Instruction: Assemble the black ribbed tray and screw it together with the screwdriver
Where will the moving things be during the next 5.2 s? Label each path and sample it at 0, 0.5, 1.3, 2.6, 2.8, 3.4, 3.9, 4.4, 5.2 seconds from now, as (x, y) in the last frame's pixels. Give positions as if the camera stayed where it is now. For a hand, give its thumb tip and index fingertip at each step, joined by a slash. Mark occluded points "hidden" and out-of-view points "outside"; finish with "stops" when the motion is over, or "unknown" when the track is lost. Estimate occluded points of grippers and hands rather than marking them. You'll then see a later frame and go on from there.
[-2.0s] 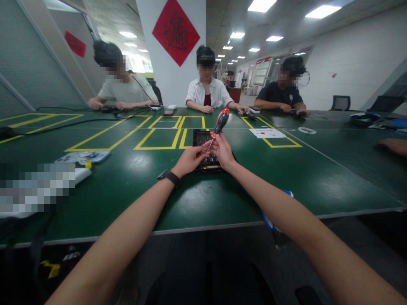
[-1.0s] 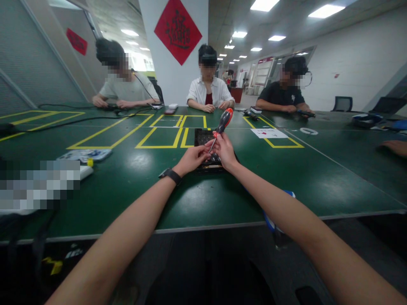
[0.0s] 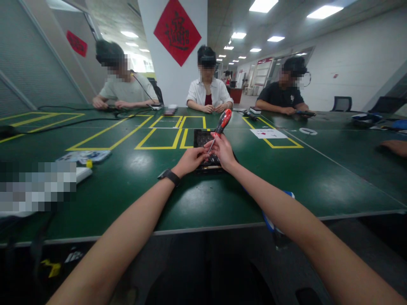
left hand: (209, 155)/(210, 157) (210, 155)/(210, 157) (211, 158)/(211, 153) (211, 158)/(211, 149) (212, 159)/(211, 149) (209, 155)/(209, 157) (209, 156)/(208, 159) (207, 152)/(211, 152) (211, 159)/(206, 160)
right hand: (216, 134)/(212, 134) (216, 136)/(214, 133) (215, 136)/(211, 135) (213, 136)/(210, 136) (212, 136)/(210, 136) (213, 136)/(213, 137) (216, 136)/(212, 141) (210, 141)/(209, 136) (212, 137)/(213, 136)

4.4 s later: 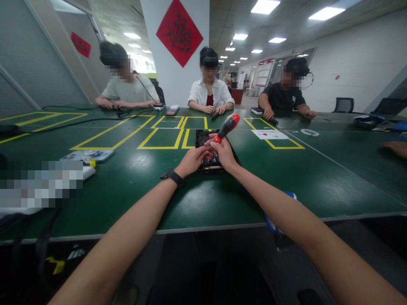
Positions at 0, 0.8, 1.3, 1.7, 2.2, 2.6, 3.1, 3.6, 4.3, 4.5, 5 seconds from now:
red and black screwdriver: (222, 133) (220, 128) (219, 129) (217, 129) (215, 129) (219, 129) stops
left hand: (209, 152)/(213, 153) (213, 159)/(208, 160) (211, 156)/(209, 158) (212, 157)/(208, 160) (209, 154)/(206, 160) (210, 155)/(208, 157) stops
right hand: (212, 142)/(211, 137) (214, 138)/(215, 136) (212, 140)/(212, 139) (210, 142)/(213, 143) (209, 143)/(208, 140) (209, 144)/(214, 144) (211, 141)/(209, 140) (209, 145)/(212, 144) (210, 143)/(210, 142) (211, 143)/(214, 145) (211, 140)/(208, 141)

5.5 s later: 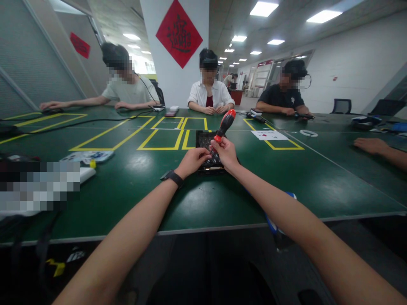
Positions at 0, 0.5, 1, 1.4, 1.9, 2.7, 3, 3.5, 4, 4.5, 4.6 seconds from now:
red and black screwdriver: (221, 132) (229, 137) (227, 140) (232, 141) (231, 140) (233, 141) (233, 140) (230, 140) (215, 165) (234, 146) (236, 144)
left hand: (211, 156)/(210, 158) (209, 153)/(211, 154) (202, 152)/(202, 155) (202, 152)/(202, 154) (204, 153)/(205, 148) (201, 153)/(204, 152) (201, 153)/(204, 152) (202, 152)/(203, 150) (205, 154)/(206, 152) (206, 151)/(207, 150) (207, 151)/(208, 150)
right hand: (213, 141)/(214, 142) (224, 134)/(220, 137) (220, 138)/(222, 143) (230, 134)/(229, 141) (229, 134)/(227, 142) (232, 134)/(230, 141) (231, 134)/(230, 140) (224, 137)/(224, 141) (205, 159)/(206, 160) (218, 141)/(214, 151) (221, 138)/(217, 149)

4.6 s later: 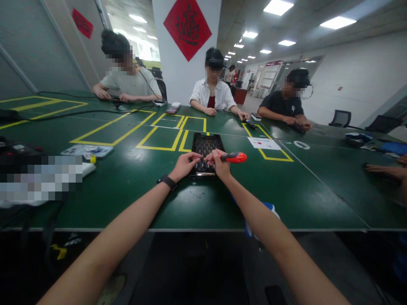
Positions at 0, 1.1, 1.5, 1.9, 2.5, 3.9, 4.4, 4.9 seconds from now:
red and black screwdriver: (226, 158) (236, 150) (236, 149) (237, 150) (234, 150) (229, 148) (232, 145) (228, 142)
left hand: (200, 159)/(202, 157) (208, 161)/(212, 163) (209, 161)/(211, 168) (209, 161)/(211, 166) (210, 163)/(210, 169) (213, 163)/(215, 164) stops
right hand: (213, 151)/(209, 160) (226, 146)/(225, 157) (225, 146)/(224, 157) (229, 145)/(225, 156) (224, 146)/(223, 157) (223, 149)/(220, 148) stops

